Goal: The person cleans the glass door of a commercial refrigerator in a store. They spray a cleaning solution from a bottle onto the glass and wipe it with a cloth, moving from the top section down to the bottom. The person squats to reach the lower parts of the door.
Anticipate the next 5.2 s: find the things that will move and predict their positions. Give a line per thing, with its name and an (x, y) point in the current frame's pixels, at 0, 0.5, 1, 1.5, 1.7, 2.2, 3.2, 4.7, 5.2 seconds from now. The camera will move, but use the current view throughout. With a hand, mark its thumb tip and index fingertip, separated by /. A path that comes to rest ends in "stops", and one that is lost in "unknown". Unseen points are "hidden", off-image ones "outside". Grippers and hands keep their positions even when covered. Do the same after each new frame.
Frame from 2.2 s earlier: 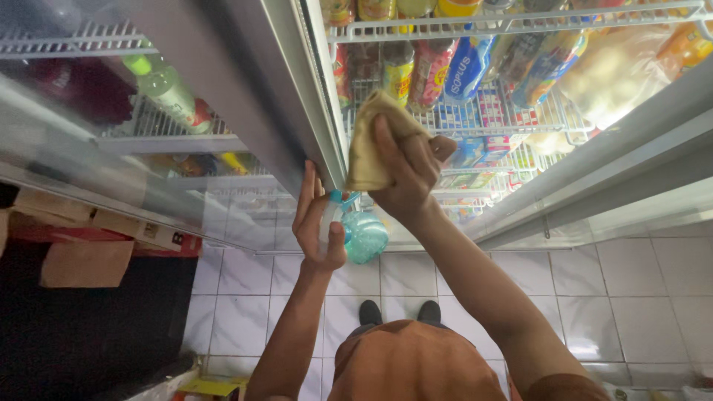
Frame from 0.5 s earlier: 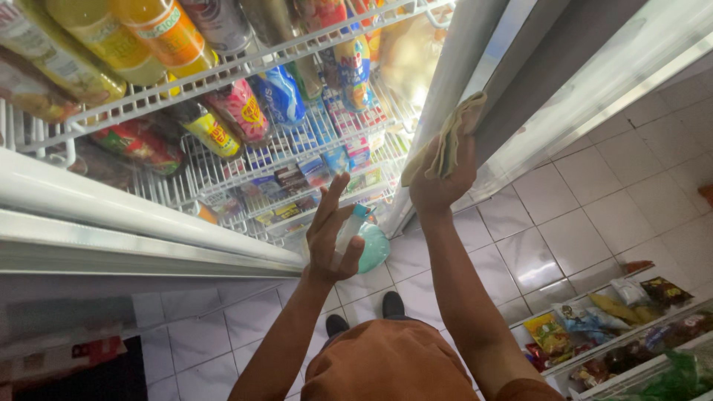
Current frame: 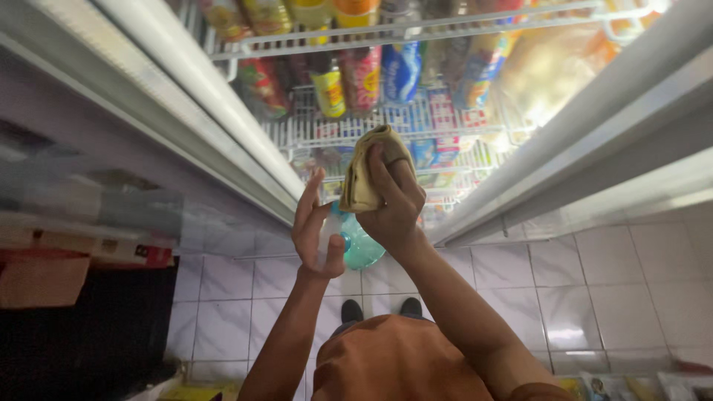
teal spray bottle: (358, 239) (264, 255) (243, 261) (237, 267) (254, 259) (362, 260) (477, 248) (275, 269) (264, 281)
folded yellow cloth: (373, 167) (253, 189) (248, 169) (294, 188) (260, 188) (488, 189) (590, 196) (287, 196) (308, 220)
left hand: (335, 237)/(343, 199) (228, 255)/(248, 216) (201, 252)/(244, 223) (198, 258)/(245, 229) (229, 261)/(261, 227) (356, 247)/(371, 224) (481, 233)/(482, 213) (252, 259)/(271, 234) (248, 265)/(268, 244)
right hand: (355, 176)/(375, 142) (258, 205)/(230, 172) (243, 182)/(240, 157) (283, 183)/(288, 164) (254, 196)/(246, 171) (487, 183)/(501, 173) (592, 192)/(604, 179) (289, 208)/(282, 187) (300, 220)/(299, 204)

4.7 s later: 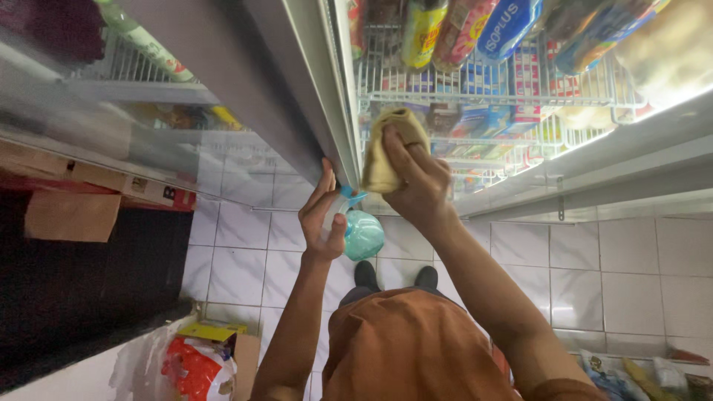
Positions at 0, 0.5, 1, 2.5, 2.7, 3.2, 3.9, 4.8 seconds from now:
teal spray bottle: (358, 229) (343, 242) (377, 245) (492, 239) (431, 239) (390, 243) (378, 244) (383, 248)
folded yellow cloth: (390, 148) (399, 178) (390, 177) (538, 181) (439, 179) (399, 175) (410, 178) (379, 189)
left hand: (339, 217)/(349, 190) (333, 223)/(344, 200) (376, 233)/(378, 201) (487, 212)/(478, 199) (415, 216)/(407, 197) (363, 228)/(356, 202) (356, 229)/(361, 202) (361, 231)/(360, 198)
right hand: (385, 162)/(391, 136) (385, 177)/(396, 158) (384, 180)/(384, 157) (519, 179)/(552, 166) (418, 189)/(442, 164) (389, 182)/(398, 163) (396, 183)/(409, 165) (374, 195)/(370, 176)

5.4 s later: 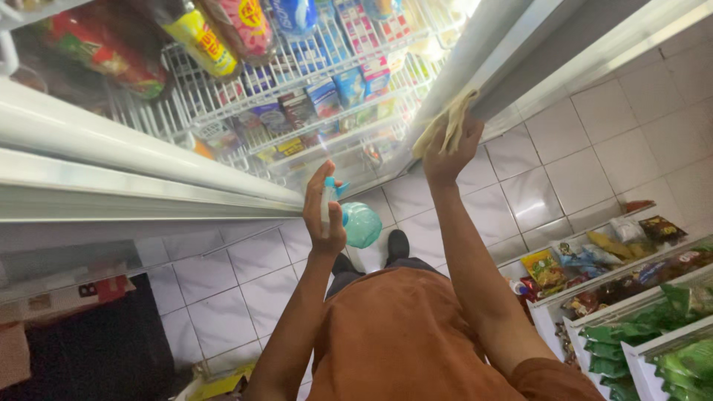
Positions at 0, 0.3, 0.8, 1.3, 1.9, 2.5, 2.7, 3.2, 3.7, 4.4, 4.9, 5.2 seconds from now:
teal spray bottle: (354, 219) (392, 204) (429, 189) (431, 184) (325, 209) (232, 261) (231, 269) (228, 275) (286, 258) (398, 207) (429, 196) (430, 190)
folded yellow cloth: (447, 125) (414, 140) (465, 109) (482, 115) (340, 142) (213, 205) (239, 206) (208, 210) (302, 183) (414, 136) (450, 130) (432, 135)
left hand: (332, 202)/(333, 168) (373, 181)/(376, 162) (413, 167)/(412, 149) (416, 159)/(411, 140) (299, 197)/(296, 169) (194, 259)/(195, 225) (195, 262)/(199, 227) (188, 272)/(194, 231) (264, 235)/(263, 199) (388, 177)/(387, 162) (422, 166)/(418, 159) (420, 163)/(416, 156)
right hand: (441, 121)/(454, 112) (408, 150)/(416, 135) (461, 102)/(475, 87) (475, 120)/(484, 108) (327, 146)/(337, 125) (220, 210)/(191, 199) (248, 209)/(221, 204) (212, 216)/(193, 204) (299, 188)/(294, 176) (413, 141)/(415, 123) (444, 132)/(462, 112) (434, 146)/(440, 127)

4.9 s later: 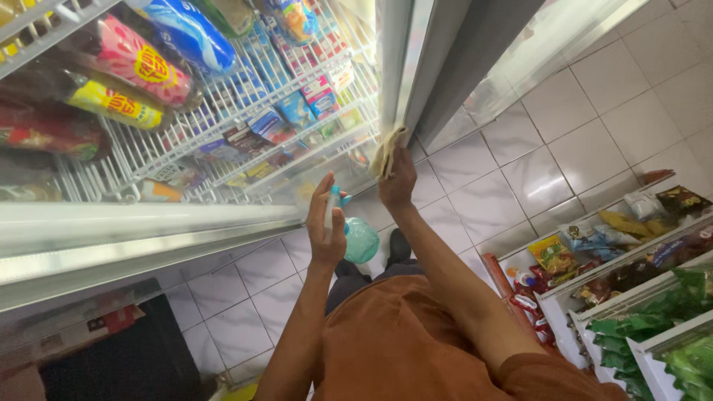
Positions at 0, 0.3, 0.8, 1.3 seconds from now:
teal spray bottle: (354, 235) (357, 227) (309, 234) (193, 301)
folded yellow cloth: (388, 151) (364, 162) (344, 164) (216, 225)
left hand: (337, 207)/(345, 193) (337, 203)/(343, 189) (287, 214)/(286, 186) (155, 292)/(161, 259)
right hand: (384, 154)/(395, 132) (370, 172)/(370, 153) (346, 172)/(345, 151) (216, 227)/(208, 216)

